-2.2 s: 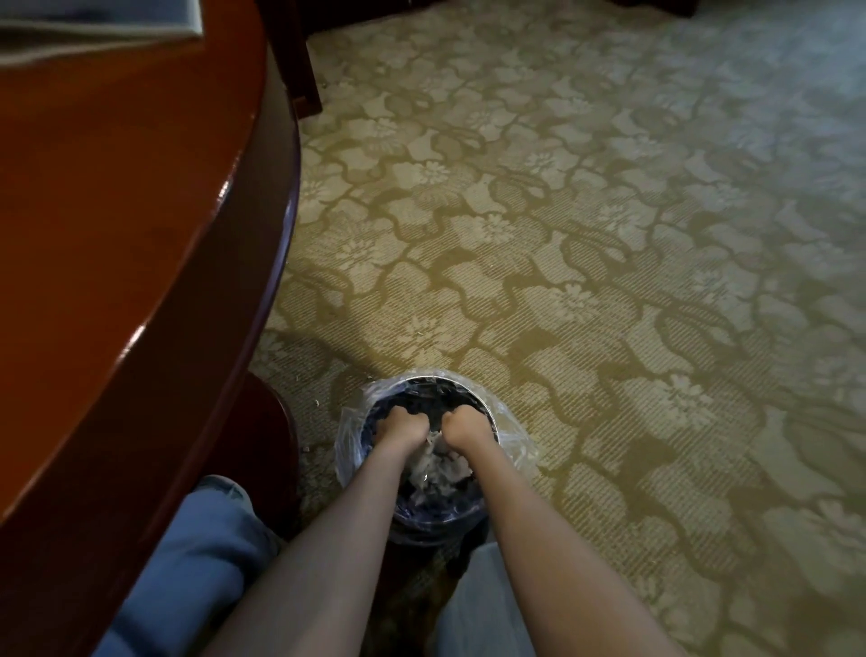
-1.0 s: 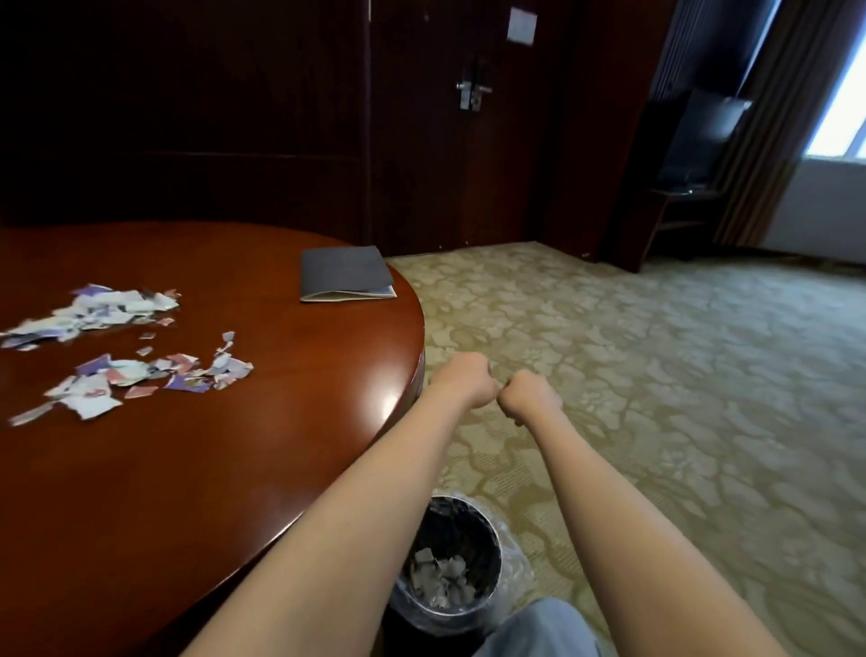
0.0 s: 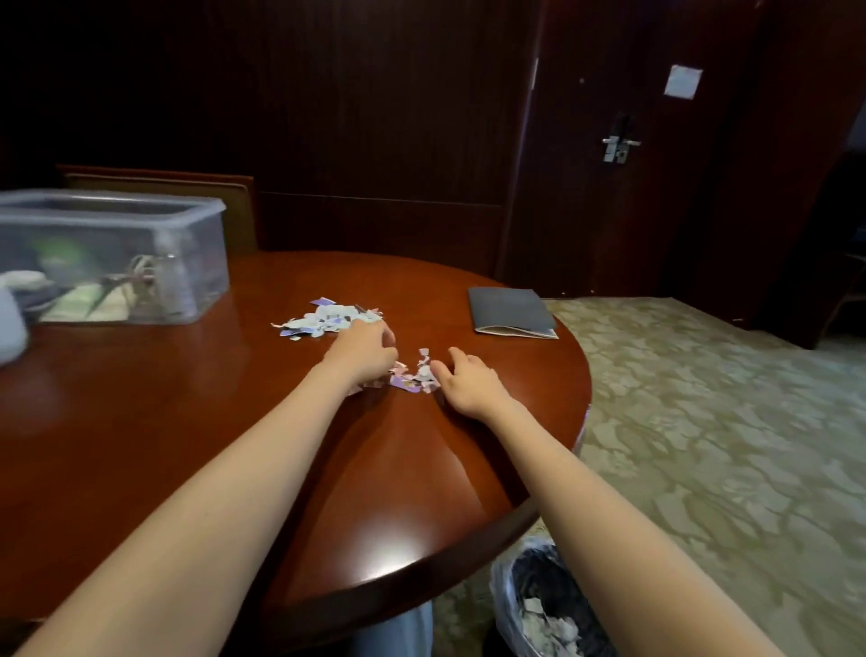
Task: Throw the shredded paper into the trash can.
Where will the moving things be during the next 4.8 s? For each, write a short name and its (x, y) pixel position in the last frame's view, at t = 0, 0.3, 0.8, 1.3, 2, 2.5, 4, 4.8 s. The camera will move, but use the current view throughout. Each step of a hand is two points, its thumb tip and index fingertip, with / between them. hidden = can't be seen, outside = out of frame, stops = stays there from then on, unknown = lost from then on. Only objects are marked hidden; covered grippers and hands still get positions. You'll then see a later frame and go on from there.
shredded paper scraps: (325, 320) (325, 320) (335, 323) (347, 327) (368, 358) (359, 327) (608, 391) (595, 507)
shredded paper scraps: (410, 378) (344, 374) (319, 356) (347, 352) (412, 326) (429, 335) (679, 434) (663, 523)
left hand: (389, 348)/(391, 340) (296, 342)/(286, 328) (301, 315)/(291, 309) (360, 319)/(345, 314) (363, 322)/(360, 337) (363, 304)/(356, 326) (656, 347)/(649, 366) (626, 462)/(628, 482)
right hand: (434, 360)/(453, 347) (346, 361)/(383, 338) (318, 355)/(324, 349) (346, 336)/(354, 339) (408, 313)/(403, 327) (424, 323)/(413, 341) (672, 404)/(677, 418) (655, 495)/(660, 511)

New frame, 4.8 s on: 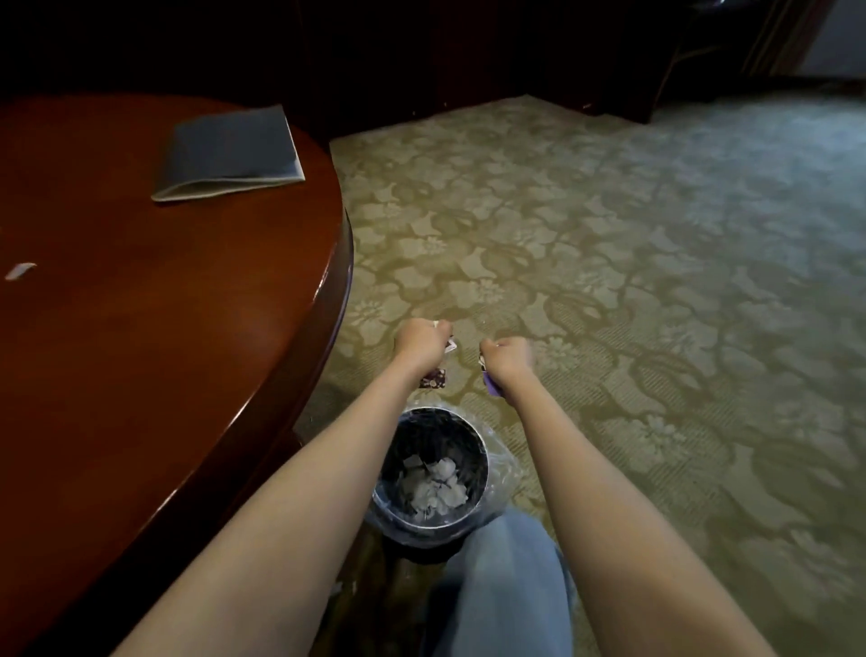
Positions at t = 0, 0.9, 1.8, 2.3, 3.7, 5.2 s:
shredded paper scraps: (437, 368) (426, 426) hidden hidden hidden hidden
shredded paper scraps: (489, 378) (453, 416) hidden hidden hidden hidden
left hand: (441, 323)/(441, 350) (413, 400)/(411, 414) (424, 390)/(419, 397) (467, 282)/(474, 295) outside outside
right hand: (483, 345)/(484, 367) (459, 410)/(454, 422) (463, 393)/(460, 406) (497, 291)/(493, 306) (3, 256)/(38, 216) outside

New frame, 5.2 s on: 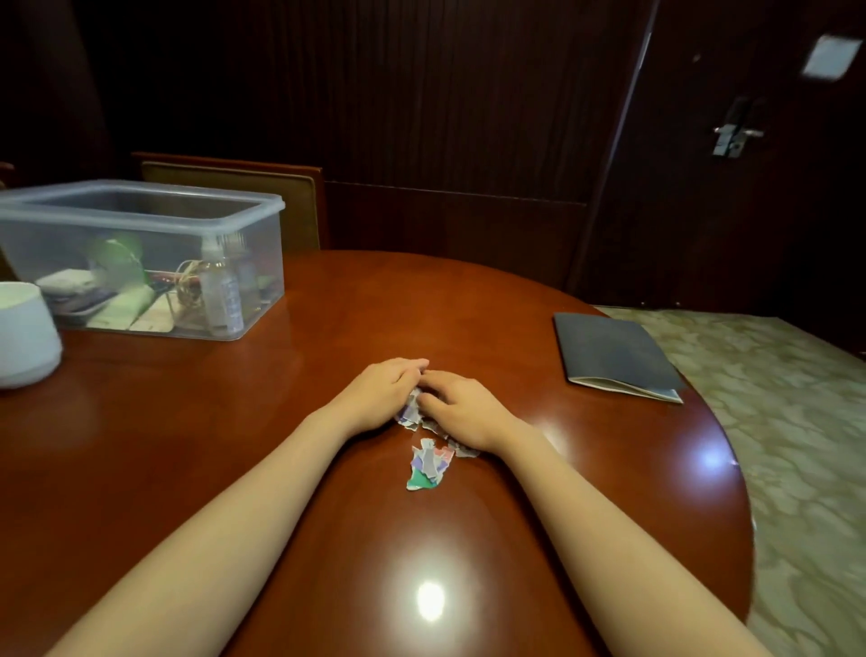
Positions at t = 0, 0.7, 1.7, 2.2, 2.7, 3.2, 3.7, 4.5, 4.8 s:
bunch of shredded paper: (419, 417) (407, 461) (486, 448) (506, 452) (431, 475) (420, 450) (395, 416) (433, 489) (431, 511)
left hand: (416, 364)/(428, 358) (391, 392)/(394, 373) (505, 472)/(482, 448) (484, 455)/(466, 492) (389, 404)/(391, 420) (388, 404)/(380, 426) (408, 409)/(427, 419) (397, 408)/(381, 426) (383, 451)/(355, 477)
right hand: (420, 394)/(405, 387) (374, 472)/(392, 425) (511, 403)/(510, 412) (526, 399)/(532, 417) (453, 433)/(473, 440) (440, 406)/(452, 470) (406, 369)/(413, 434) (493, 411)/(492, 442) (452, 451)/(471, 456)

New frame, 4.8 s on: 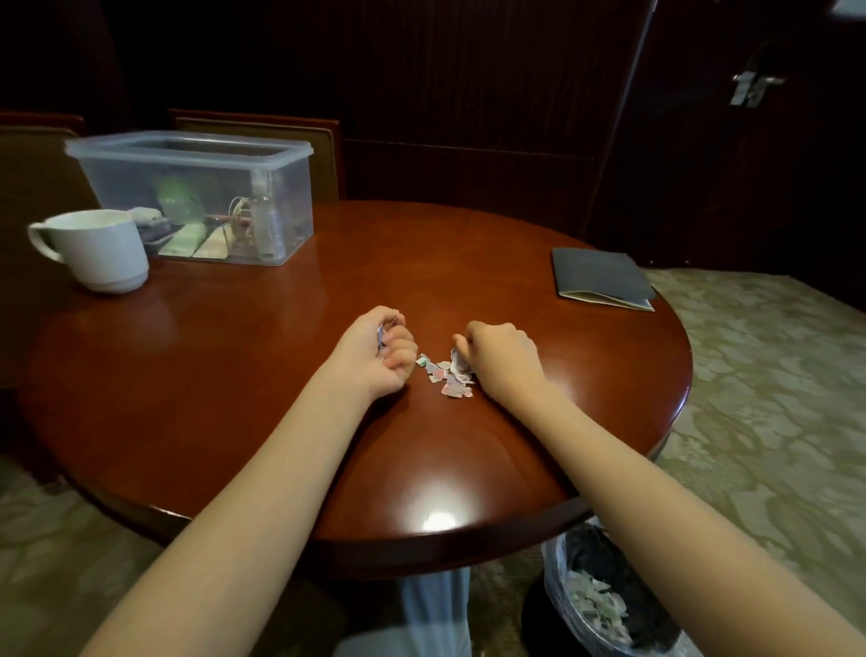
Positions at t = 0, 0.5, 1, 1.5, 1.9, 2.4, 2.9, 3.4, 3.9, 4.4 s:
bunch of shredded paper: (444, 368) (444, 383) (432, 377) (431, 390) (442, 427) (579, 569) (525, 644) (499, 583) (526, 597) (522, 597)
left hand: (409, 320)/(391, 328) (389, 335)/(404, 332) (368, 367)/(353, 371) (372, 372)/(375, 360) (429, 375)/(437, 389) (587, 525)/(622, 554) (537, 601)/(561, 608) (497, 532)/(539, 536) (533, 547)/(583, 567) (531, 527)/(581, 538)
right hand: (459, 326)/(474, 336) (491, 329)/(489, 358) (441, 312)/(455, 322) (404, 355)/(428, 361) (486, 342)/(494, 358) (548, 368)/(560, 385) (505, 364)/(527, 370) (446, 387)/(473, 389) (452, 436)/(476, 435) (452, 438)/(474, 438)

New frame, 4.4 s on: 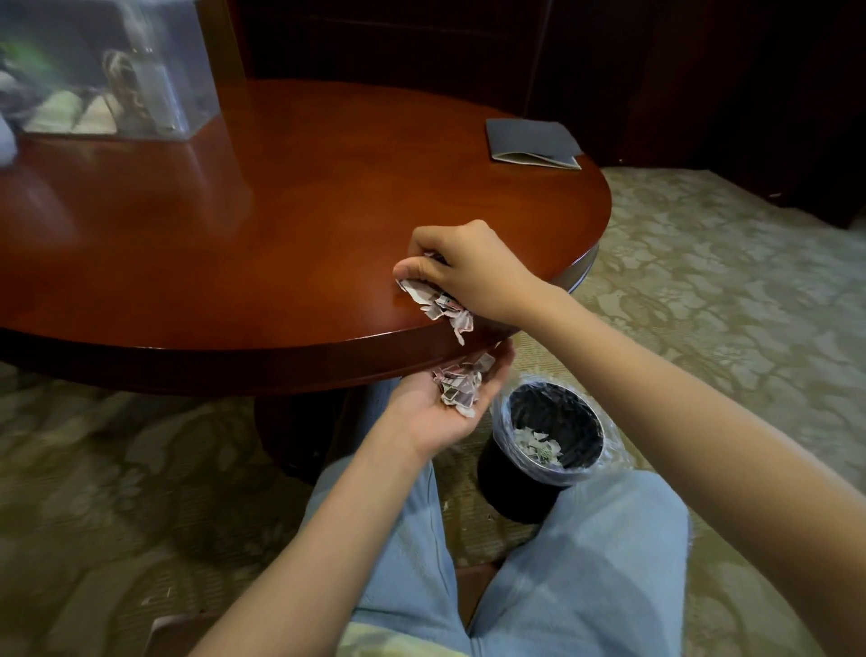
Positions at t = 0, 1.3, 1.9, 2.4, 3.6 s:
bunch of shredded paper: (460, 382) (503, 377) (598, 334) (604, 339) (569, 417)
left hand: (468, 341)/(509, 336) (505, 340)/(532, 332) (604, 312)/(636, 313) (608, 335)/(625, 336) (572, 359)/(581, 372)
right hand: (389, 265)/(412, 270) (487, 298)/(493, 311) (603, 288)/(605, 312) (616, 322)/(610, 332) (601, 381)/(583, 393)

